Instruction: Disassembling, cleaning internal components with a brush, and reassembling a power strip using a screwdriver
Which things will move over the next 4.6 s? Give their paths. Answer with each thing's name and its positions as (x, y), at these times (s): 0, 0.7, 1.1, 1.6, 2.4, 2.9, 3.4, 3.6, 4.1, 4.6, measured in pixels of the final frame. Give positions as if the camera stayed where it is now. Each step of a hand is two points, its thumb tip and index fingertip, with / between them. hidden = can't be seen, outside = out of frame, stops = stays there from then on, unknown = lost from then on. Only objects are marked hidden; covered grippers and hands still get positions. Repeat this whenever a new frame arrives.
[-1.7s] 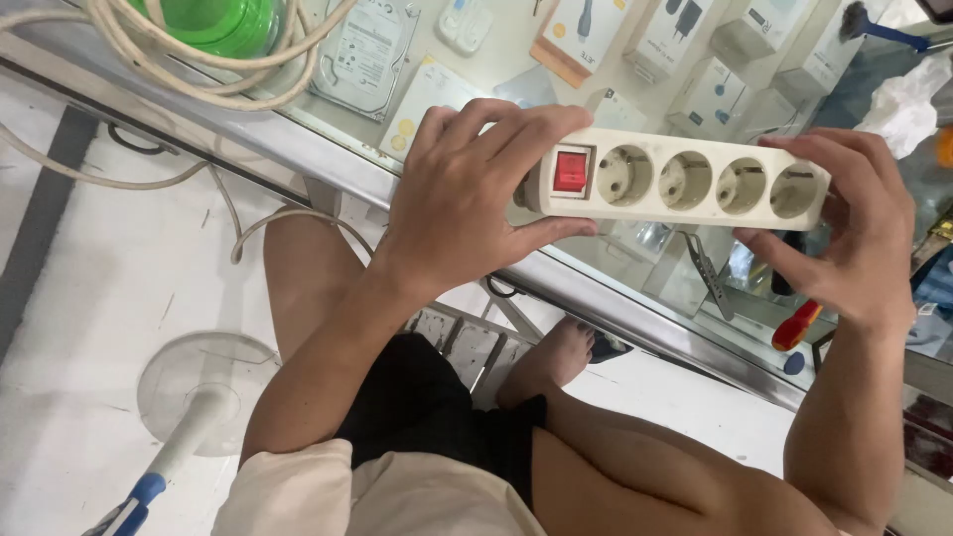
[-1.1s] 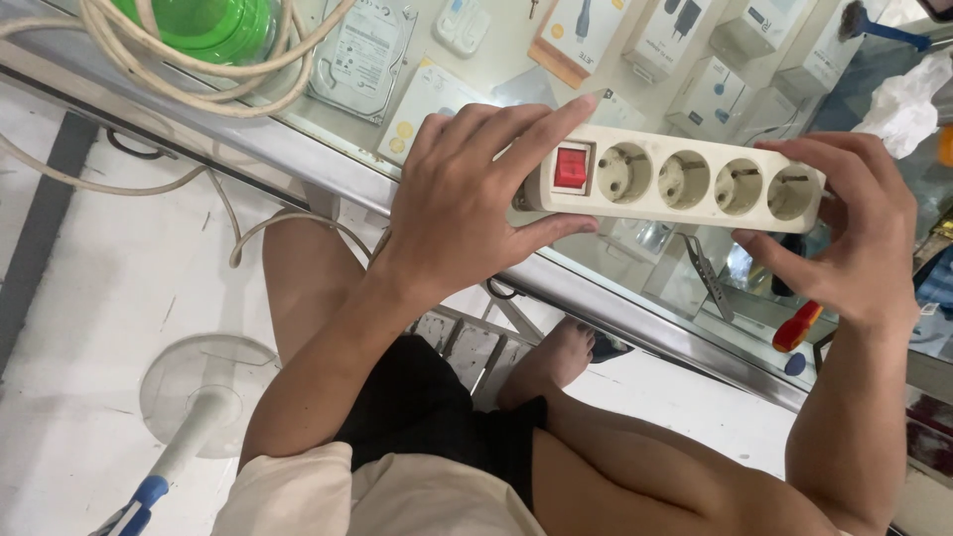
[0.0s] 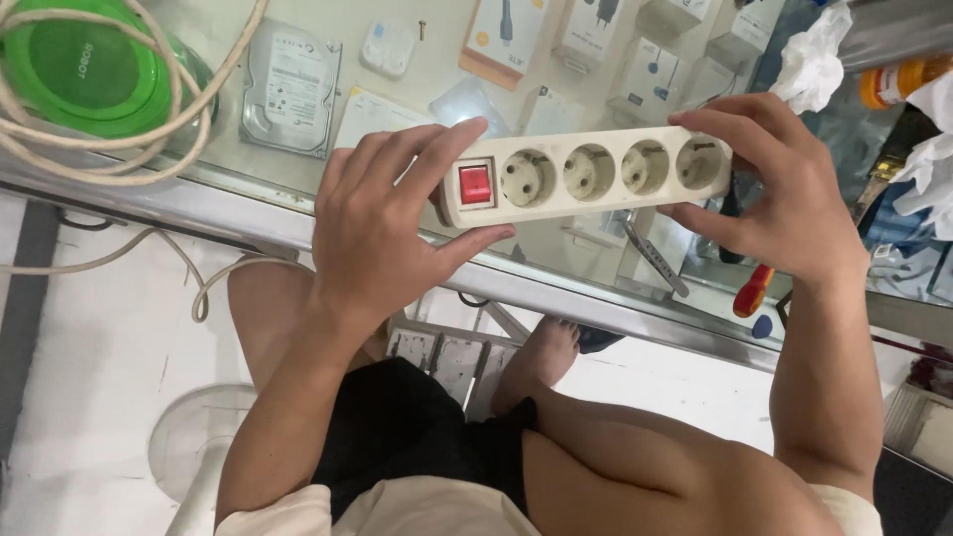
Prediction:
left hand: (516, 224)/(474, 124) (514, 224)/(477, 129) (504, 228)/(468, 134) (508, 241)/(473, 135) (502, 221)/(496, 142) (455, 152)/(437, 59) (438, 23)/(444, 19) (667, 92)/(685, 94) (823, 145)/(857, 100) (696, 125)/(694, 74)

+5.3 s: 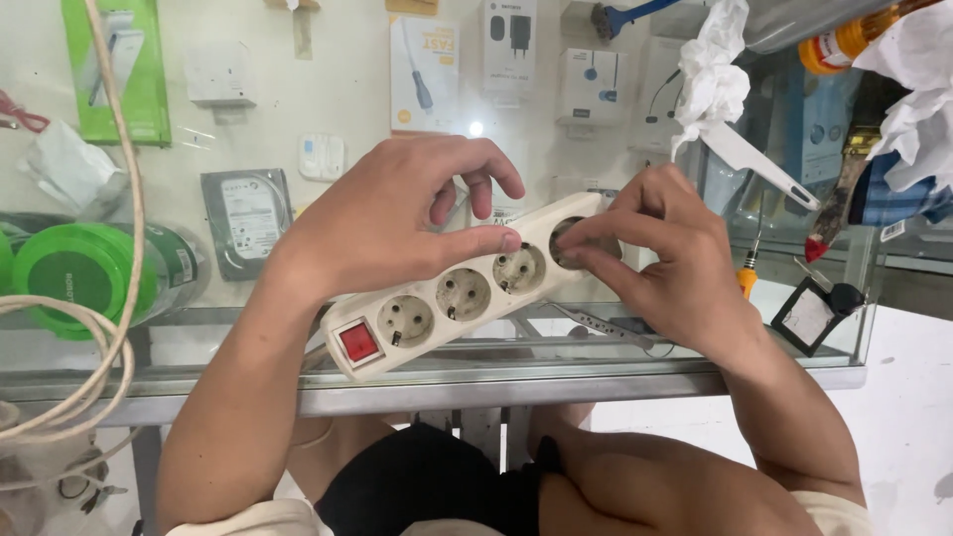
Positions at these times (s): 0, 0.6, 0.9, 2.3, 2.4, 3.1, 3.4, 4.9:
white power strip cover with red switch: (474, 290) (470, 290) (473, 288) (472, 289) (472, 289) (475, 292) (473, 293) (487, 275)
left hand: (520, 242)/(512, 207) (522, 236)/(516, 205) (524, 238)/(517, 205) (523, 251)/(521, 219) (523, 251)/(521, 220) (533, 262)/(522, 226) (534, 268)/(521, 224) (489, 323)/(466, 274)
right hand: (560, 251)/(562, 233) (555, 249)/(557, 239) (552, 250)/(556, 238) (556, 248)/(559, 239) (554, 247)/(559, 239) (555, 249)/(558, 241) (557, 252)/(559, 245) (593, 295)/(577, 214)

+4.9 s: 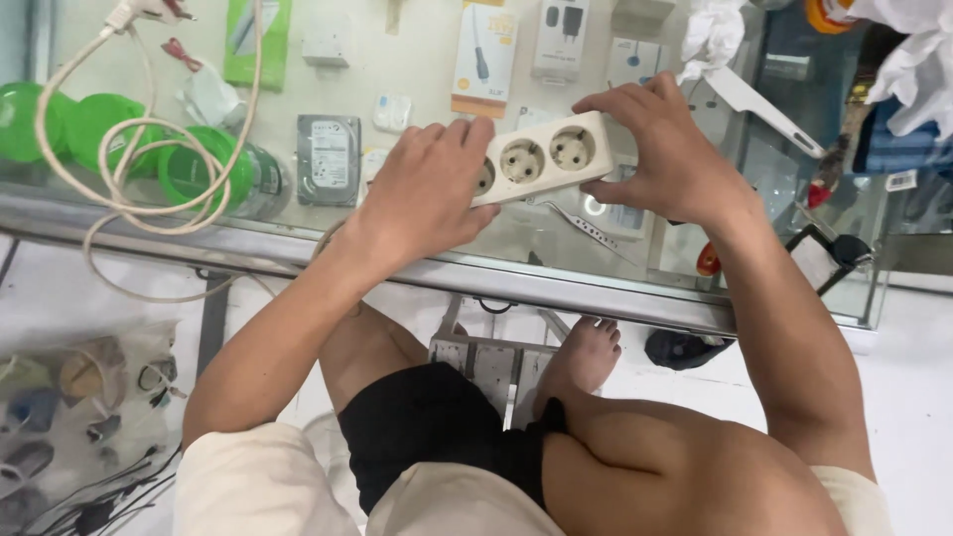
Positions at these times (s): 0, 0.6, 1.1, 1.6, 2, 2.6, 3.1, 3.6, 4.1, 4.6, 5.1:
white power strip cover with red switch: (499, 168) (492, 172) (497, 179) (501, 174) (501, 171) (476, 182) (481, 183) (480, 183) (486, 150) (463, 140) (437, 105)
power strip base with wiring and metal contacts: hidden hidden hidden hidden hidden hidden hidden hidden (474, 214) (469, 196) (475, 180)
left hand: (495, 211)/(478, 153) (496, 217)/(484, 143) (495, 221)/(493, 151) (484, 222)/(503, 143) (479, 218)/(494, 154) (426, 267)/(368, 147) (410, 249)/(371, 191) (409, 247)/(372, 193) (412, 243)/(370, 193) (407, 242)/(342, 153) (373, 207)/(351, 166)
right hand: (586, 191)/(576, 112) (587, 198)/(577, 122) (586, 205)/(576, 125) (590, 203)/(577, 108) (586, 200)/(576, 108) (497, 236)/(486, 136) (468, 227)/(442, 154) (462, 237)/(433, 159) (476, 209)/(436, 124) (447, 173)/(420, 120) (600, 83)/(595, 47)

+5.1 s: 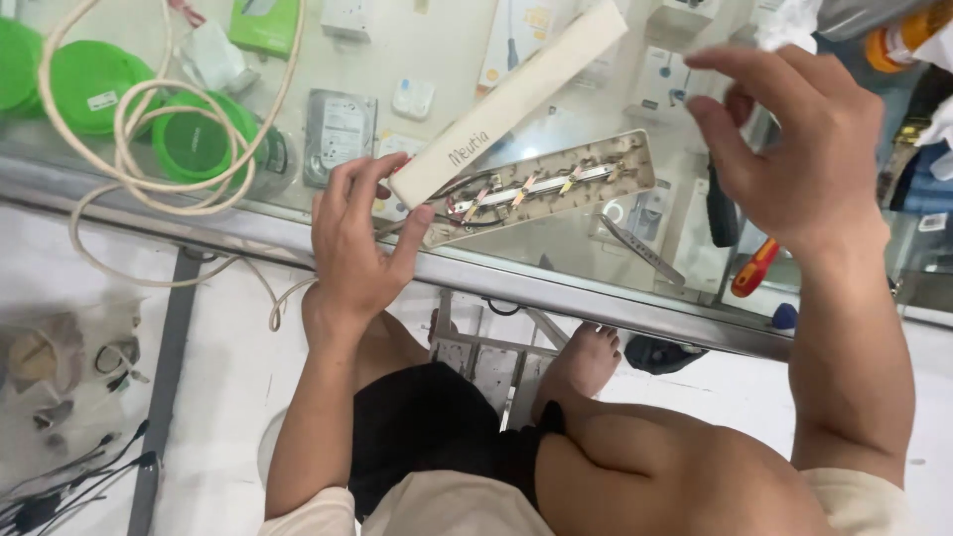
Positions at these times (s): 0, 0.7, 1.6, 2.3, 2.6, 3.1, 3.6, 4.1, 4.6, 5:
white power strip cover with red switch: (509, 104) (508, 85) (519, 86) (505, 83) (499, 78) (495, 78) (497, 79) (497, 79) (499, 76) (495, 84)
power strip base with wiring and metal contacts: (539, 188) (542, 183) (550, 188) (542, 179) (533, 179) (529, 180) stops
paintbrush with red-tipped handle: (895, 190) (895, 190) (926, 162) (821, 163) (646, 107) (644, 106) (569, 121) (607, 127) (581, 171) (516, 227)
left hand: (428, 206)/(405, 159) (417, 176)/(394, 157) (449, 216)/(442, 186) (460, 223)/(428, 182) (458, 225)/(422, 181) (458, 220)/(419, 187) (451, 220)/(412, 200) (449, 224)/(401, 201) (412, 220)/(390, 173) (424, 229)/(403, 209)
right hand: (689, 101)/(695, 64) (817, 246)/(830, 237) (914, 210)/(924, 211) (859, 179)/(870, 156) (678, 106)/(673, 86) (687, 88)/(676, 78) (613, 116)/(602, 100) (643, 124)/(631, 117) (625, 185)/(620, 168) (545, 236)/(542, 231)

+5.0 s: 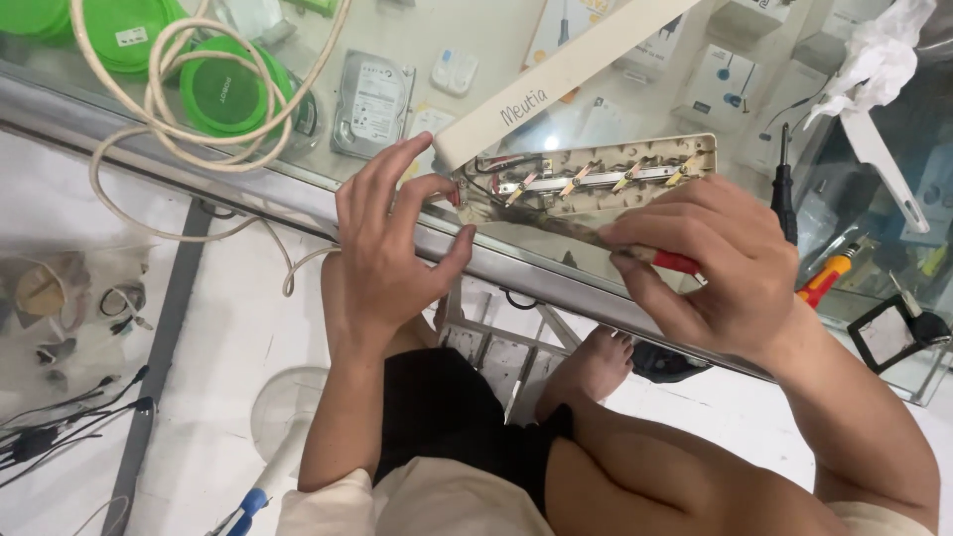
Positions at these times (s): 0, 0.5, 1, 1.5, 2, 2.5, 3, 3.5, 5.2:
power strip base with wiring and metal contacts: (584, 180) (604, 185) (611, 185) (613, 188) (613, 187) (607, 185) (620, 181) (608, 181) (548, 155)
paintbrush with red-tipped handle: (593, 237) (796, 214) (756, 215) (868, 218) (833, 174) (826, 193) (932, 148) (820, 109) hidden
left hand: (468, 218)/(449, 194) (474, 210)/(426, 139) (491, 216)/(431, 134) (492, 217)/(434, 136) (491, 218)/(430, 136) (491, 215)/(429, 135) (513, 213)/(486, 182) (541, 211)/(505, 155) (376, 175)/(342, 96)
right hand: (607, 246)/(605, 240) (816, 228)/(836, 211) (794, 227)/(789, 221) (893, 238)/(895, 226) (864, 182)/(876, 171) (874, 189)/(879, 181) outside (870, 94)/(873, 86) unknown

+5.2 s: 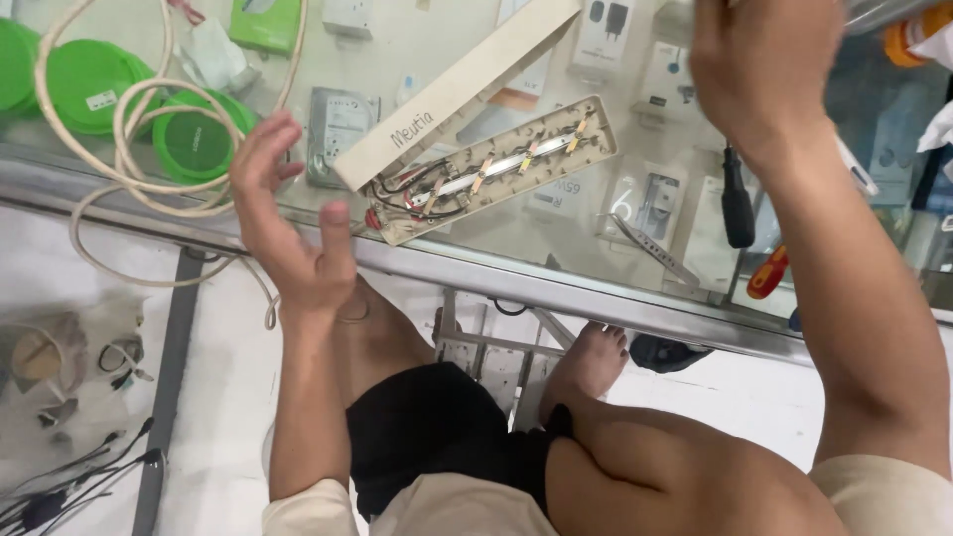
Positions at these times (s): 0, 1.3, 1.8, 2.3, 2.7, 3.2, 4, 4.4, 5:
power strip base with wiring and metal contacts: (493, 168) (465, 179) (465, 180) (471, 176) stops
paintbrush with red-tipped handle: hidden (481, 137) (494, 134) (548, 171) (521, 174) (504, 191) (643, 94) (624, 133) (609, 172)
left hand: (331, 206)/(294, 138) (405, 224)/(365, 192) (407, 224)/(364, 194) (409, 225)/(364, 193) (410, 227)/(363, 193) (415, 232)/(363, 194) (411, 230)/(393, 207) stops

